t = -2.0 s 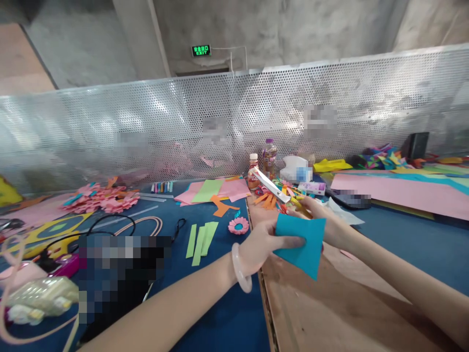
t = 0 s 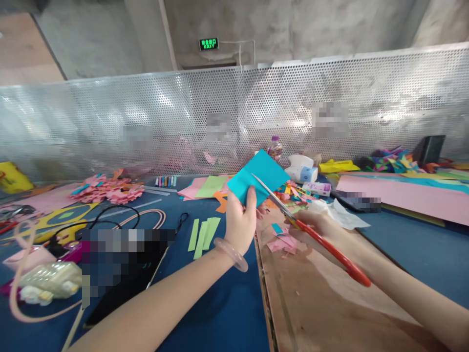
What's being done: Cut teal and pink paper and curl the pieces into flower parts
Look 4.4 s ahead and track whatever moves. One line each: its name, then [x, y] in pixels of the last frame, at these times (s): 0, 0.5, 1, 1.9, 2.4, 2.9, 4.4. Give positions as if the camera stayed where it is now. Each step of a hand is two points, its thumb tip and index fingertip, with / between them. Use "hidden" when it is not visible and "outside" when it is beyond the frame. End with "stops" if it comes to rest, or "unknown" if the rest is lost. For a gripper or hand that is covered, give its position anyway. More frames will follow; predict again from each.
left hand: [257, 187]/[257, 187] [259, 189]/[257, 189] [258, 192]/[259, 195] stops
right hand: [296, 229]/[293, 233] [297, 229]/[291, 231] [295, 228]/[285, 225] [296, 229]/[287, 226] [302, 231]/[293, 233] [302, 233]/[300, 236] [297, 233]/[307, 238]

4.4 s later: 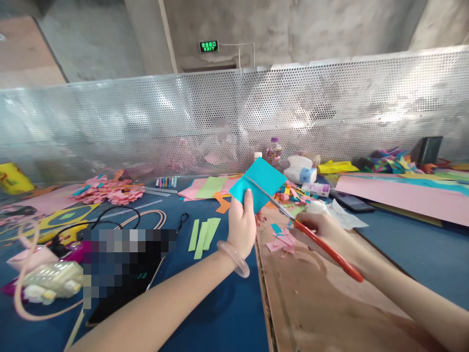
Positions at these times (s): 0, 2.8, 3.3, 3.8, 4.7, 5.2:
red and yellow scissors: [295, 221] [299, 220] [301, 216] [303, 212] [310, 205] [311, 203]
teal paper sheet: hidden [273, 233] [275, 233] [270, 215] [283, 215] [283, 213]
small teal paper piece: hidden [183, 192] [198, 200] stops
right hand: [296, 233]/[306, 238] [289, 221]/[306, 237] unknown

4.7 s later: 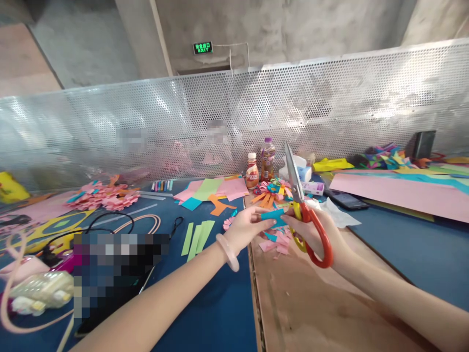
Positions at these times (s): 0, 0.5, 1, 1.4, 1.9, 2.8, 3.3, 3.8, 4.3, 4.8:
red and yellow scissors: [301, 205] [302, 204] [306, 201] [306, 202] [291, 212] [296, 207] [296, 207] [295, 208] [299, 202] [296, 204]
left hand: [277, 222]/[273, 213] [274, 220]/[268, 213] [272, 219]/[268, 213] [267, 221]/[272, 212] [267, 218]/[270, 220] [274, 224]/[278, 216] [274, 225]/[279, 214] [273, 224]/[280, 216] [271, 216]/[273, 208] [274, 218]/[269, 201]

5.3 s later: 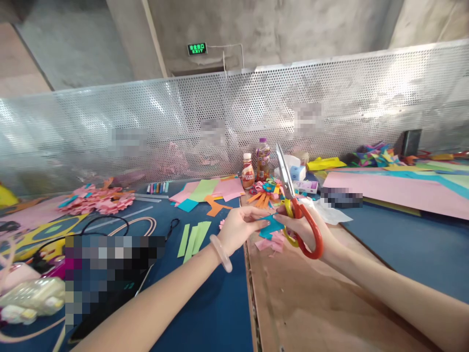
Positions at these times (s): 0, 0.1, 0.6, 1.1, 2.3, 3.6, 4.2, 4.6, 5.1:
red and yellow scissors: [292, 201] [292, 202] [286, 207] [290, 204] [289, 204] [279, 210] [285, 204] [294, 200] [296, 198]
left hand: [272, 223]/[271, 215] [272, 224]/[272, 216] [271, 229]/[267, 227] [268, 218]/[266, 219] [268, 220]/[268, 223] [267, 217]/[265, 217] [266, 217]/[264, 217] [268, 218]/[268, 220] [271, 221]/[271, 222]
right hand: [276, 215]/[283, 220] [276, 215]/[283, 220] [275, 222]/[283, 226] [273, 215]/[285, 226] [270, 217]/[281, 226] [267, 228]/[271, 225] [270, 220]/[276, 223] [275, 215]/[281, 217] [278, 214]/[283, 212]

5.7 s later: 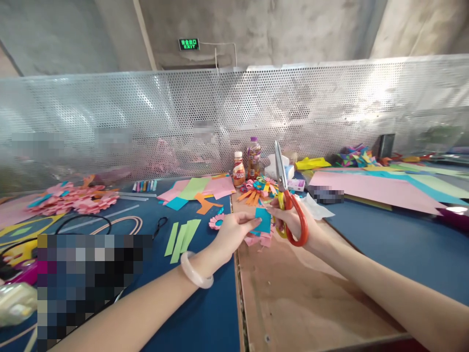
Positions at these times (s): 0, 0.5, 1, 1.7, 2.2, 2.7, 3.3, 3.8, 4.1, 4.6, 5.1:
red and yellow scissors: [284, 196] [274, 204] [279, 201] [279, 202] [270, 206] [266, 211] stops
teal paper sheet: [262, 220] [257, 217] [261, 218] [244, 198] [215, 181] [211, 178] [230, 179] stops
left hand: [263, 219]/[263, 223] [260, 219]/[254, 223] [260, 216]/[251, 221] [241, 200]/[240, 203] [218, 188]/[217, 189] [213, 183]/[216, 190] [228, 187]/[234, 184] [225, 188]/[228, 194] [225, 187]/[231, 187] stops
right hand: [270, 208]/[273, 211] [261, 215]/[271, 217] [269, 210]/[270, 209] [262, 214]/[263, 211] [268, 217]/[274, 215] [265, 218]/[274, 218] [263, 222]/[278, 230] stops

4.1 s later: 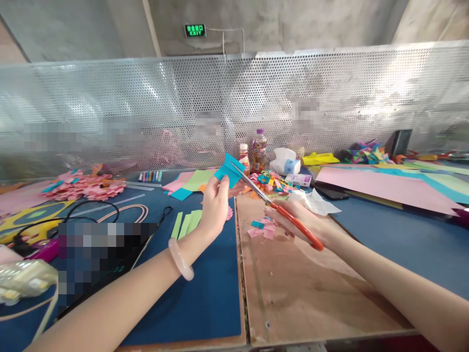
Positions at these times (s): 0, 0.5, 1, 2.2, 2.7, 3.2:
teal paper sheet: [230, 170] [232, 171] [232, 171] [234, 173] [235, 179] [235, 179]
left hand: [228, 178]/[235, 178] [231, 179]/[237, 179] [231, 178]/[237, 175] [232, 179]/[237, 180] [234, 185]/[237, 190] [234, 186]/[235, 192]

